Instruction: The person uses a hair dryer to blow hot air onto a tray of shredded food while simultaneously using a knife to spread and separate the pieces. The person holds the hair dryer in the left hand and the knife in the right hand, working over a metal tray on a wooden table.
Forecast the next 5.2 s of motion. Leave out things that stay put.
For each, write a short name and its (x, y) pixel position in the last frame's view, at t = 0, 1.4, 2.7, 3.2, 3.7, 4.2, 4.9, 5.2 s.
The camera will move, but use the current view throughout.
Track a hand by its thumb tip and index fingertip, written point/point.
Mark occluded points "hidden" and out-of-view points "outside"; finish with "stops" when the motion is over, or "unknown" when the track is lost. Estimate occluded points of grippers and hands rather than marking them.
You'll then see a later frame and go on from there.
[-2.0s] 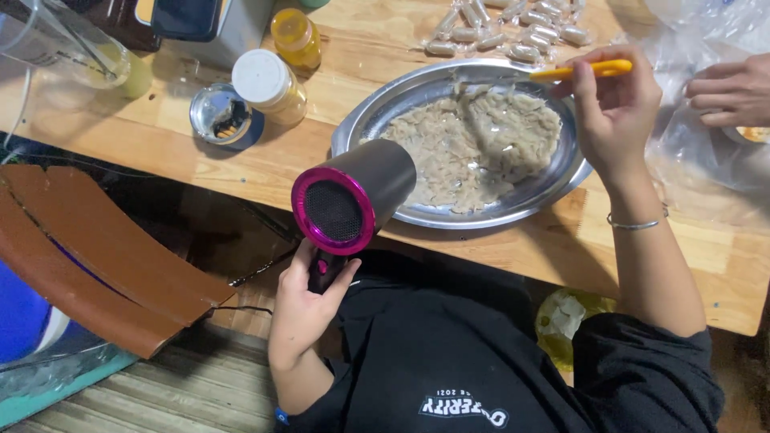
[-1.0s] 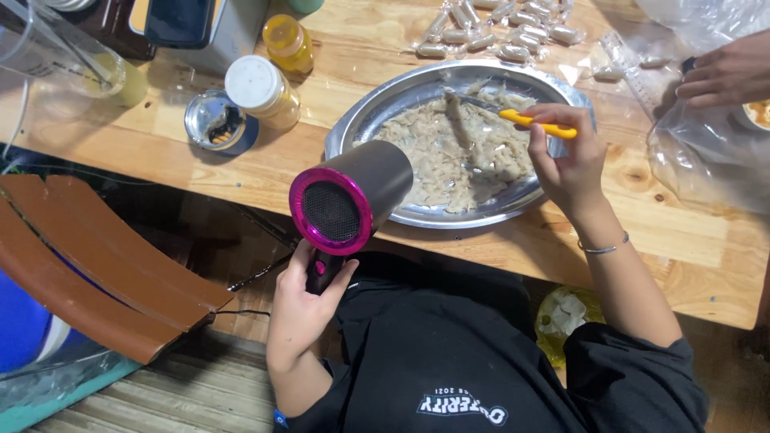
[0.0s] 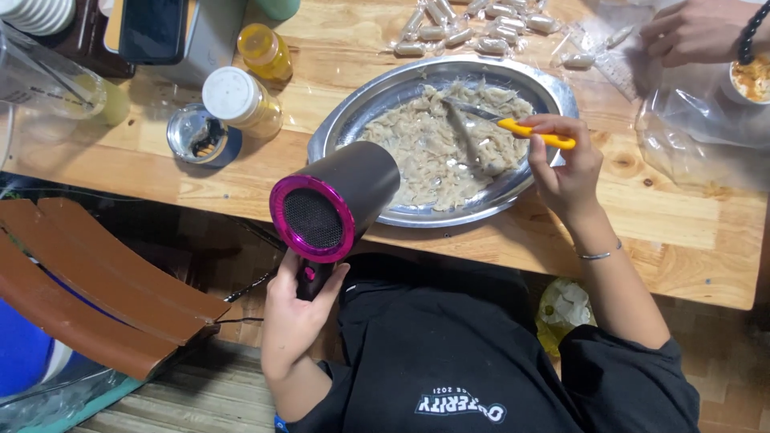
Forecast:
black and magenta hair dryer: (330, 207) (350, 208) (322, 212) (310, 216) (335, 216) (372, 206) (387, 208) (384, 210)
knife with yellow handle: (508, 124) (539, 164) (522, 182) (518, 179) (530, 187) (564, 198) (571, 209) (567, 199)
left hand: (344, 271)/(325, 245) (361, 268)/(341, 236) (341, 273)/(321, 255) (334, 278)/(313, 259) (350, 278)/(326, 245) (374, 269)/(356, 247) (386, 269)/(370, 232) (384, 271)/(367, 234)
right hand: (536, 135)/(541, 129) (593, 148)/(593, 144) (571, 164)/(569, 162) (568, 163)/(562, 158) (574, 177)/(571, 169) (614, 179)/(609, 183) (627, 192)/(615, 196) (630, 180)/(613, 186)

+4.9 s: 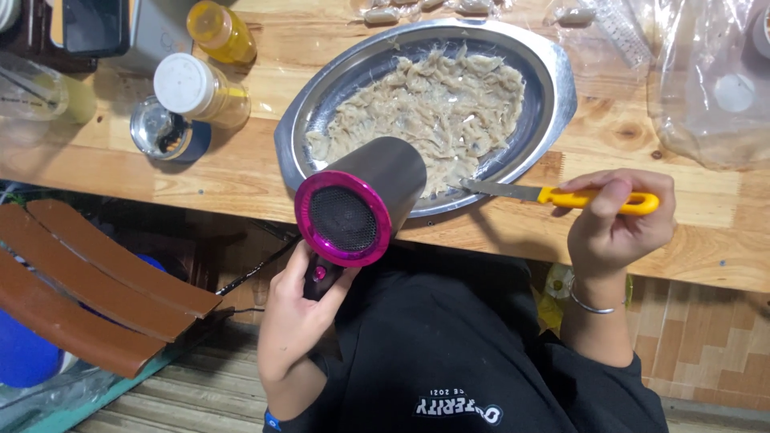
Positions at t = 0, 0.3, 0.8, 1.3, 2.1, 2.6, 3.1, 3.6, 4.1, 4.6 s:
black and magenta hair dryer: (355, 203) (352, 206) (356, 206) (346, 208) (333, 211) (327, 211) (313, 213) stops
knife with yellow handle: (557, 196) (552, 186) (559, 183) (544, 183) (535, 179) (509, 187) (520, 167) (505, 181) (504, 185) (491, 184)
left hand: (355, 269)/(338, 230) (354, 271)/(335, 233) (354, 273)/(334, 236) (348, 273)/(328, 237) (334, 278)/(311, 252) (330, 276)/(308, 247) (320, 280)/(295, 250) stops
right hand: (620, 176)/(608, 180) (623, 162)/(605, 169) (634, 152)/(615, 166) (617, 151)/(598, 163) (612, 151)/(596, 160) (570, 163)/(554, 168) (587, 151)/(580, 159) (559, 167)/(546, 177) (565, 161)/(552, 174) (540, 169)/(531, 179)

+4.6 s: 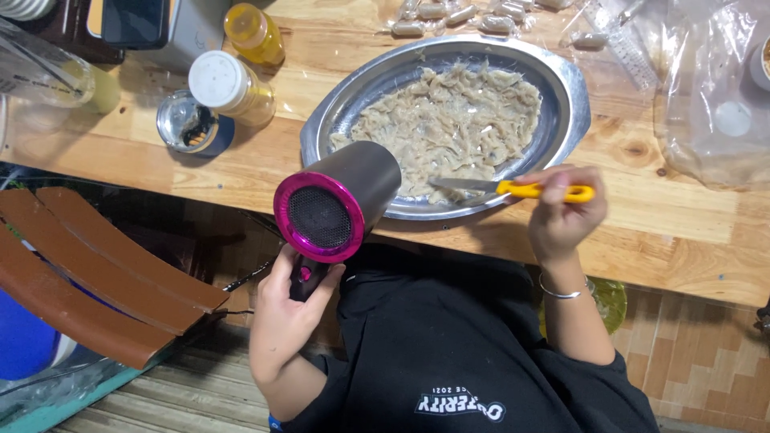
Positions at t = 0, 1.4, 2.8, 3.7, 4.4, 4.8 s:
black and magenta hair dryer: (333, 206) (326, 207) (325, 206) (324, 208) (331, 209) (315, 208)
knife with yellow handle: (510, 188) (509, 173) (586, 159) (575, 160) (595, 142) (581, 134)
right hand: (559, 174)/(548, 184) (553, 161)/(542, 167) (657, 145)/(639, 151) (633, 132)/(610, 150) (666, 85)/(649, 126) (641, 66)/(621, 105)

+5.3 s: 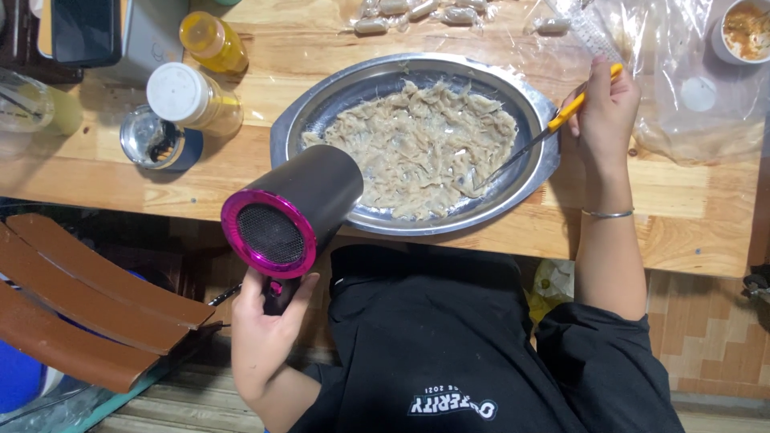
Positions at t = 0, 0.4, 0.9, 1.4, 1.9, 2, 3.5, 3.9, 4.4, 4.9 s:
knife with yellow handle: (551, 125) (563, 132) (563, 147) (593, 171) (569, 188) (570, 191) (563, 166) (557, 176) (551, 158) (541, 170)
right hand: (599, 55)/(586, 87) (633, 66)/(598, 95) (629, 87)/(608, 119) (673, 133)/(657, 141) (632, 156)/(611, 177) (632, 160)/(609, 183) (631, 136)/(605, 156) (617, 156)/(586, 176) (607, 137)/(569, 158) (593, 148)/(558, 169)

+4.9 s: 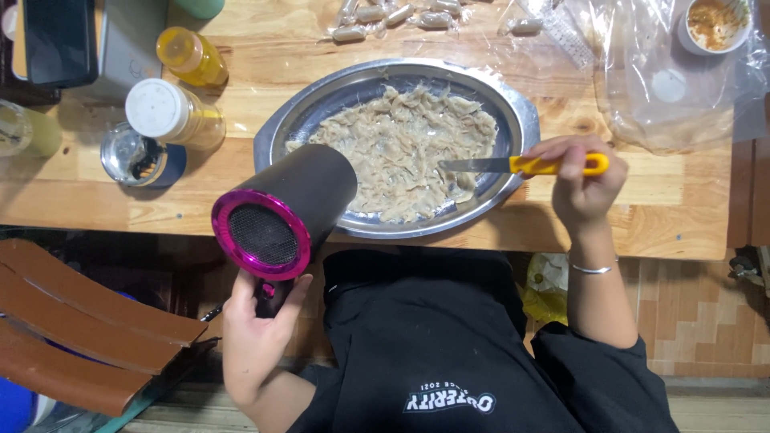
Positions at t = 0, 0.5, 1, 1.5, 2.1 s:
knife with yellow handle: (522, 165) (550, 157) (549, 171) (564, 175) (553, 172)
left hand: (308, 282)/(280, 252) (308, 286)/(282, 253) (311, 293)/(287, 273) (312, 290)/(286, 263) (305, 279)/(277, 254)
right hand: (570, 141)/(538, 163) (597, 119)/(568, 136) (581, 162)/(575, 158) (590, 169)/(587, 168) (580, 165)/(577, 166)

